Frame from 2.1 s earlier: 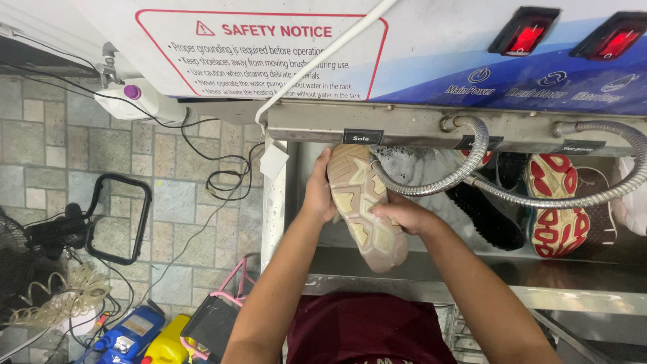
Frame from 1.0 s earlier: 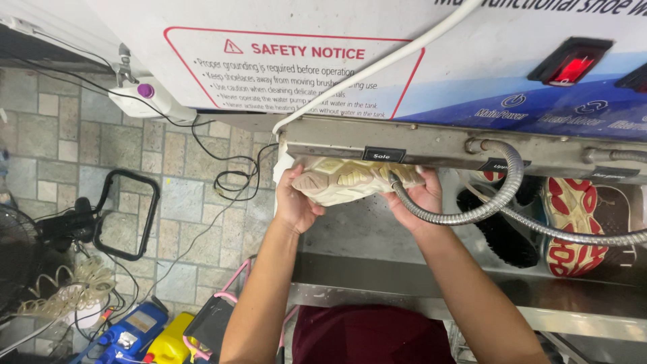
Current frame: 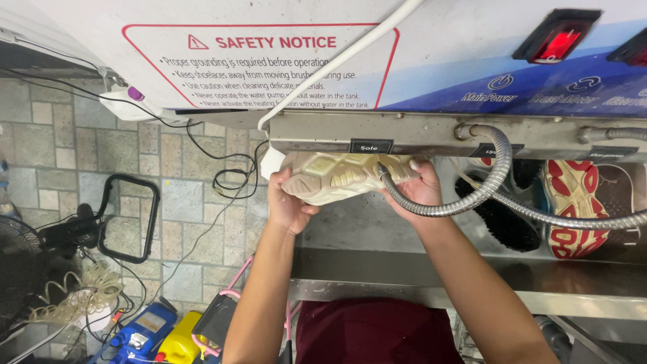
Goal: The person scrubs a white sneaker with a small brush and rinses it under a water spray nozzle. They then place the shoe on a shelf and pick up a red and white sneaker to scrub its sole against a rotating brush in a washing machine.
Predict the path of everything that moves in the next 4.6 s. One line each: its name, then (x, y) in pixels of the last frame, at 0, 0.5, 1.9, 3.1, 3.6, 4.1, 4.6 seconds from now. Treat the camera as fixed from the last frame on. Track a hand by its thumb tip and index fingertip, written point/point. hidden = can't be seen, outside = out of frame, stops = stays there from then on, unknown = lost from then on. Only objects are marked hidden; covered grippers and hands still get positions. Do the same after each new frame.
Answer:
white sneaker: (346, 177) (368, 217) (383, 233) (275, 249) (270, 256) (277, 275) (272, 292)
left hand: (284, 170)/(314, 162) (307, 236)/(334, 194) (382, 266)/(368, 224) (300, 281)/(268, 250) (289, 290)/(262, 258) (292, 308)/(270, 283) (282, 297)/(261, 289)
right hand: (414, 160)/(390, 146) (432, 214)/(412, 191) (403, 232)/(397, 203) (503, 106)/(529, 100) (517, 77)/(545, 59) (281, 191)/(275, 173) (403, 204)/(413, 202)

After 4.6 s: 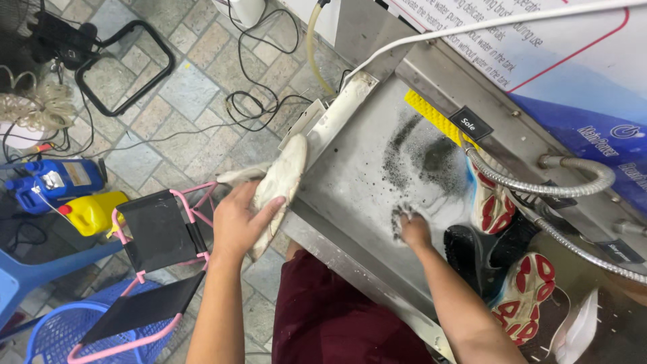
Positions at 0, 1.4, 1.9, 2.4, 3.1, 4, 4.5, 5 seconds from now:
white sneaker: (275, 192) (289, 182) (284, 175) (285, 180) (286, 174) (283, 178) stops
small white sponge: hidden (372, 173) (338, 122) (330, 155) (329, 142) (328, 176) (333, 142) (332, 140)
left hand: (283, 200)/(264, 183) (301, 199)/(272, 173) (298, 197)/(266, 170) (294, 190)/(271, 176) (296, 188)/(274, 179) (295, 184)/(275, 179) (296, 186)/(276, 182) (302, 191)/(282, 193)
right hand: (400, 210)/(407, 215) (371, 182)/(370, 161) (330, 128)/(342, 106) (326, 168)/(326, 153) (322, 146)/(323, 137) (317, 180)/(321, 166) (326, 132)/(333, 134) (331, 125)/(336, 128)

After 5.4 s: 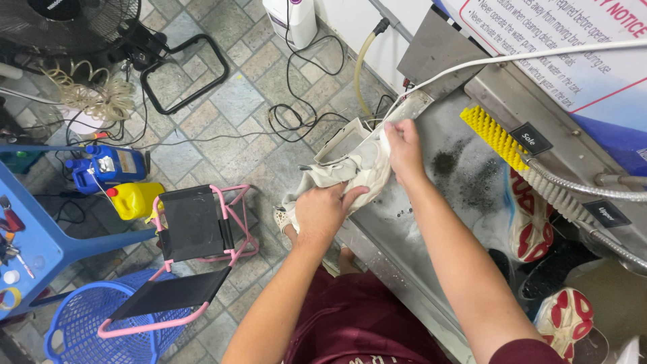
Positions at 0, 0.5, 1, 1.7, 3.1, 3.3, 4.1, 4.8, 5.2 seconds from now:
small white sponge: (385, 140) (387, 149) (390, 169) (390, 148) (364, 184) (386, 153) (366, 185) (387, 156) (374, 172)
left hand: (367, 191)/(344, 192) (368, 193)/(346, 193) (362, 188)/(343, 189) (358, 181)/(337, 188) (352, 174)/(338, 179) stops
right hand: (388, 123)/(388, 128) (392, 134)/(394, 139) (390, 155)/(395, 157) (395, 135)/(397, 139) (362, 186)/(367, 169) (373, 172)/(377, 155) (364, 193)/(366, 176) (378, 169)/(379, 158) (375, 178)/(373, 167)

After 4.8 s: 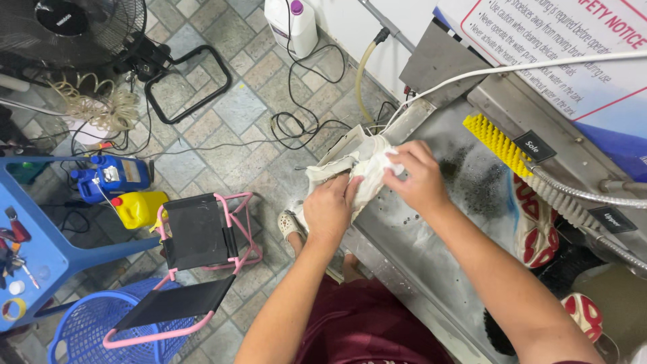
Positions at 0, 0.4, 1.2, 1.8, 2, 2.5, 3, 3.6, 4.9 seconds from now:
white sneaker: (356, 174) (352, 176) (353, 175) (354, 175) (352, 174) (348, 174) (350, 148) (373, 159) (386, 176)
small white sponge: (391, 163) (379, 177) (376, 183) (379, 172) (373, 183) (354, 185) (345, 187) (375, 173) (393, 192)
left hand: (359, 180)/(347, 188) (359, 178)/(347, 186) (359, 178)/(346, 187) (360, 177)/(347, 183) (357, 177)/(345, 179) (343, 169)/(341, 155) (343, 154)/(332, 159) (360, 168)/(347, 175) (373, 181)/(355, 191)
right hand: (382, 175)/(384, 164) (380, 184)/(378, 173) (375, 186)/(374, 178) (377, 179)/(376, 169) (371, 195)/(366, 186) (359, 201)/(348, 194) (341, 195)/(342, 181) (372, 185)/(371, 173) (390, 206)/(387, 196)

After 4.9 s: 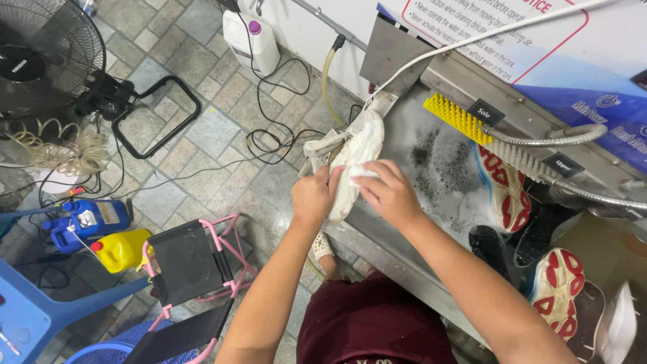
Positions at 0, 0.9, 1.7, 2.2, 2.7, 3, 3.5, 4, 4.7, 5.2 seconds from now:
white sneaker: (354, 162) (359, 158) (353, 160) (354, 159) (354, 159) (354, 158) (370, 161) (396, 147) (423, 176) (414, 178)
small white sponge: (362, 175) (355, 199) (351, 190) (351, 187) (359, 177) (354, 189) (375, 192) (402, 196) (448, 167) (462, 182)
left hand: (343, 169)/(328, 181) (347, 165)/(333, 177) (342, 167)/(328, 178) (343, 166)/(329, 179) (343, 168)/(330, 180) (341, 179)/(329, 169) (369, 168)/(351, 185) (404, 152)/(385, 174) (424, 178)/(425, 176) (423, 166)/(420, 170)
right hand: (361, 188)/(356, 180) (357, 211)/(351, 203) (353, 200)/(349, 192) (352, 204)/(348, 197) (360, 191)/(355, 182) (354, 202)/(352, 191) (376, 208)/(374, 196) (400, 210)/(401, 200) (447, 173)/(448, 165) (476, 180)/(468, 167)

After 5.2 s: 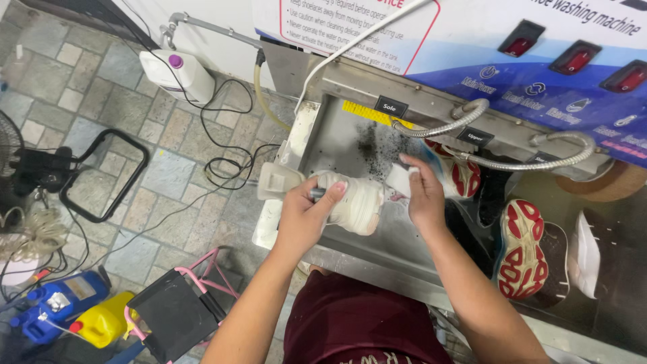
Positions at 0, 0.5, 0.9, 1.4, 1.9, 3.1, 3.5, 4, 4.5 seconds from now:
white sneaker: (339, 200) (279, 230) (284, 212) (275, 205) (271, 201) (272, 202) (275, 203) (280, 212) (275, 222)
small white sponge: (400, 179) (372, 181) (353, 183) (318, 165) (316, 175) (312, 161) (313, 162) (319, 178) (304, 187)
left hand: (341, 188)/(344, 190) (303, 190)/(280, 209) (301, 183)/(293, 181) (291, 171)/(279, 172) (287, 169)/(279, 170) (287, 168)/(282, 169) (291, 171)/(284, 174) (302, 171)/(290, 186) (306, 215)/(292, 219)
right hand: (412, 173)/(402, 163) (384, 241)/(386, 239) (350, 193)/(354, 171) (311, 169)/(317, 156) (309, 176)/(308, 166) (309, 166)/(308, 158) (312, 167)/(311, 161) (320, 190)/(318, 186) (310, 188)/(305, 185)

